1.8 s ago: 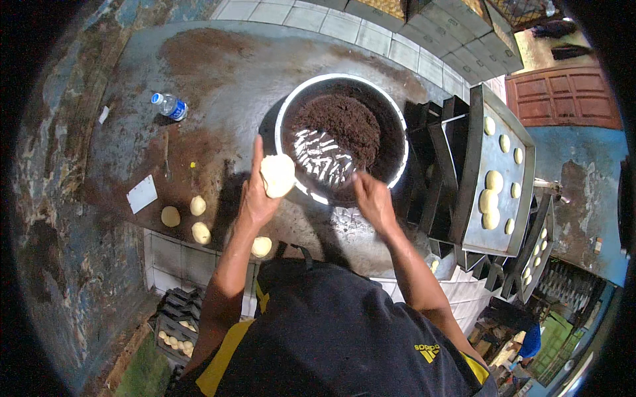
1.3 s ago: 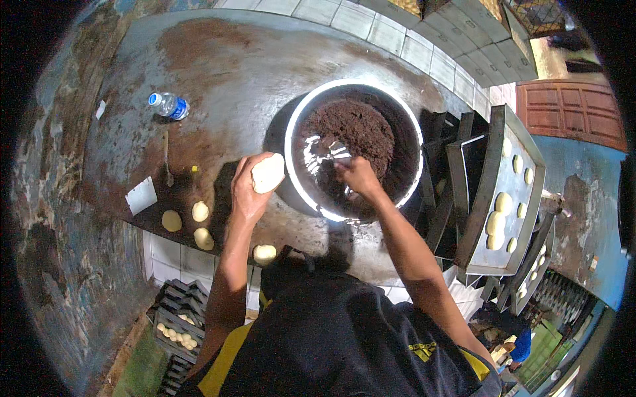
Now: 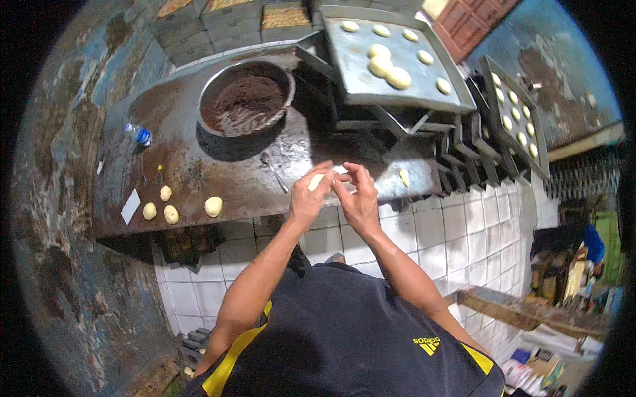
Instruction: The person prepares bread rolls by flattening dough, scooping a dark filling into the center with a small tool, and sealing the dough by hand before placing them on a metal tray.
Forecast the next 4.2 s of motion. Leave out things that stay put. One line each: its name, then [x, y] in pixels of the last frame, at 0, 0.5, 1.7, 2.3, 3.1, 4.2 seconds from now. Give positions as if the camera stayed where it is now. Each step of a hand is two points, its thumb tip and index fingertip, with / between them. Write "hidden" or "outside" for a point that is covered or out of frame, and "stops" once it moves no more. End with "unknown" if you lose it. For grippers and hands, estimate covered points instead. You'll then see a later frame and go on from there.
metal spoon: [273, 171] [273, 171] [273, 171] [273, 171] [273, 171] [251, 115]
pale dough ball: [317, 181] [354, 186] hidden [399, 51] stops
pale dough ball: [399, 77] [399, 77] [399, 77] [404, 82] [364, 186] [194, 131]
left hand: [331, 174]/[331, 168] [395, 202]/[401, 174] [331, 69]/[326, 58] [381, 92]/[378, 82] [334, 176]/[325, 168] [209, 132]/[190, 121]
right hand: [335, 182]/[348, 164] [417, 198]/[433, 174] [393, 56]/[392, 50] [410, 88]/[412, 87] [370, 174]/[368, 162] [259, 119]/[259, 116]

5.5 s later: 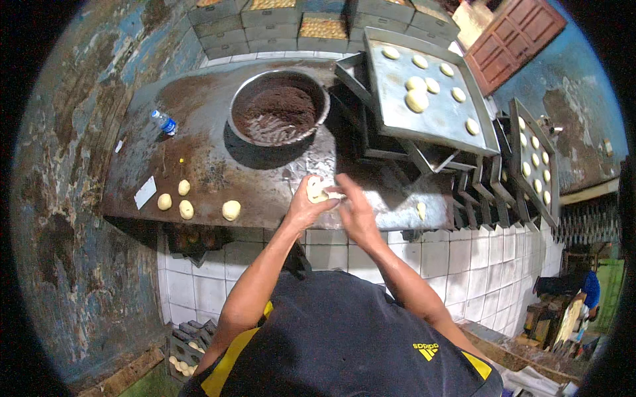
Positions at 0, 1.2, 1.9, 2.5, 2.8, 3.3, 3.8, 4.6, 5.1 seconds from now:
metal spoon: hidden [290, 191] [290, 191] [290, 191] [290, 191] [290, 181] [285, 202] [279, 124] [263, 134]
pale dough ball: [317, 190] [446, 125] [441, 116] stops
pale dough ball: [416, 100] [416, 100] [416, 100] [424, 180] [382, 200] [261, 214] [211, 161] [218, 156] [213, 150]
left hand: [329, 195]/[322, 183] [429, 127]/[419, 104] [386, 97]/[387, 82] [425, 161]/[417, 174] [374, 184]/[368, 179] [275, 217]/[263, 200] [221, 162]/[216, 152] [228, 156]/[221, 146] [223, 148]/[215, 139]
right hand: [341, 203]/[339, 179] [441, 121]/[438, 120] [435, 103]/[431, 104] [426, 188]/[430, 177] [388, 206]/[383, 194] [291, 197]/[297, 195] [296, 188]/[303, 192] [278, 127]/[280, 122] [263, 132]/[263, 136]

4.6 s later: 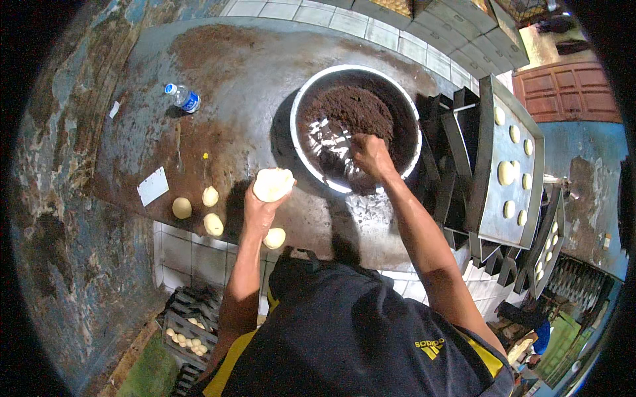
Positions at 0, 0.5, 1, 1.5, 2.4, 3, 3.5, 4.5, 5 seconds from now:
metal spoon: [348, 142] [322, 142] [320, 195] [323, 203] [328, 217] stops
pale dough ball: [272, 185] [262, 166] [298, 171] [354, 232] [449, 301] [439, 314] [465, 288] [492, 202] [492, 202]
pale dough ball: [506, 173] [506, 173] [506, 173] [506, 173] [506, 173] [506, 173] [506, 173] [506, 173] [462, 267]
left hand: [289, 192]/[277, 171] [277, 167]/[266, 151] [293, 175]/[288, 160] [373, 249]/[365, 227] [455, 319]/[470, 293] [444, 318]/[456, 299] [487, 285]/[492, 270] [472, 229]/[480, 212] [472, 276]/[462, 275]
right hand: [349, 150]/[351, 142] [326, 147]/[324, 150] [333, 217]/[329, 205] [381, 258]/[389, 236] [457, 309]/[467, 289] [447, 325]/[464, 308] [481, 281]/[471, 275] [508, 170]/[509, 155] [464, 290]/[470, 282]

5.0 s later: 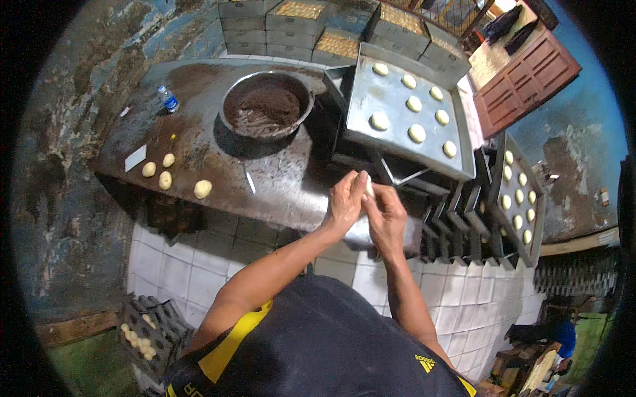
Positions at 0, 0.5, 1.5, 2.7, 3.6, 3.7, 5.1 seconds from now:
metal spoon: [248, 179] [248, 179] [257, 121] hidden [243, 166] stops
pale dough ball: [367, 187] [285, 211] [207, 136] [247, 172] [308, 202] [321, 198] [518, 187]
left hand: [362, 172]/[362, 187] [280, 212]/[279, 209] [211, 129]/[209, 116] [240, 164]/[238, 147] [319, 192]/[337, 195] [324, 181]/[347, 182] [331, 126]/[327, 119]
right hand: [364, 196]/[370, 187] [290, 211]/[292, 201] [256, 125]/[258, 122] [239, 156]/[243, 139] [325, 217]/[343, 202] [319, 206]/[332, 193] [377, 78]/[375, 78]

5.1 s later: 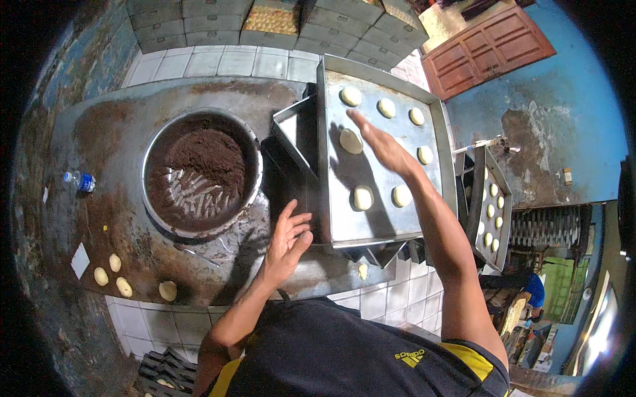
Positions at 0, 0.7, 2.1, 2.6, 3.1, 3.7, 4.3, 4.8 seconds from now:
metal baking tray: [381, 154] [387, 164] [498, 218] stops
pale dough ball: hidden hidden [441, 212] [415, 201] [400, 305] [325, 305] [365, 280] [362, 318]
left hand: [308, 232]/[293, 201] [316, 241]/[310, 211] [409, 279]/[406, 268] [363, 256]/[362, 244] [394, 274]/[386, 276] [319, 309]/[321, 300] [362, 286]/[364, 273] [353, 287]/[348, 292]
right hand: [360, 133]/[349, 116] [438, 269]/[438, 243] [430, 285]/[421, 287] [414, 194]/[423, 188] [389, 294]/[390, 285] [343, 294]/[346, 288] [364, 315]/[380, 303] [353, 305]/[363, 288]

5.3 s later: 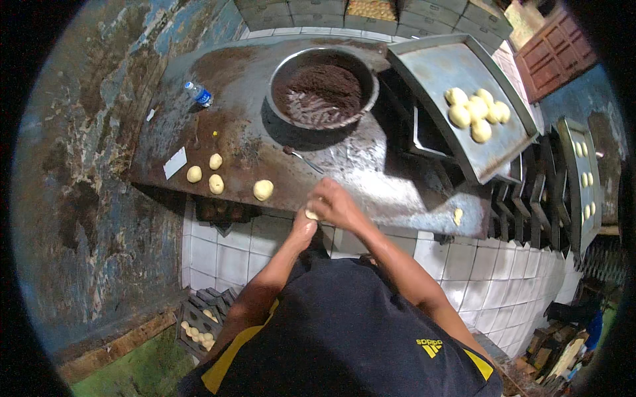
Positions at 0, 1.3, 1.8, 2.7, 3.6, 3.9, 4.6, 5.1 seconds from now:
metal spoon: [302, 159] [287, 91] [272, 127] [311, 175] stops
pale dough ball: [312, 212] [258, 99] [268, 123] [372, 199] [464, 90] [479, 70] [469, 59] [469, 59]
pale dough ball: [502, 112] [502, 112] [502, 112] [502, 112] [502, 112] [502, 112] [502, 112] [539, 147]
left hand: [320, 208]/[323, 201] [274, 106]/[264, 95] [275, 134]/[272, 119] [388, 196]/[389, 180] [461, 134]/[459, 128] [435, 91]/[423, 66] [388, 93]/[391, 77] [480, 159]/[475, 145]
right hand: [318, 199]/[318, 191] [297, 95]/[293, 97] [291, 136]/[290, 141] [383, 202]/[391, 190] [465, 142]/[448, 139] [473, 68]/[477, 71] [488, 53]/[481, 59] [538, 148]/[537, 144]

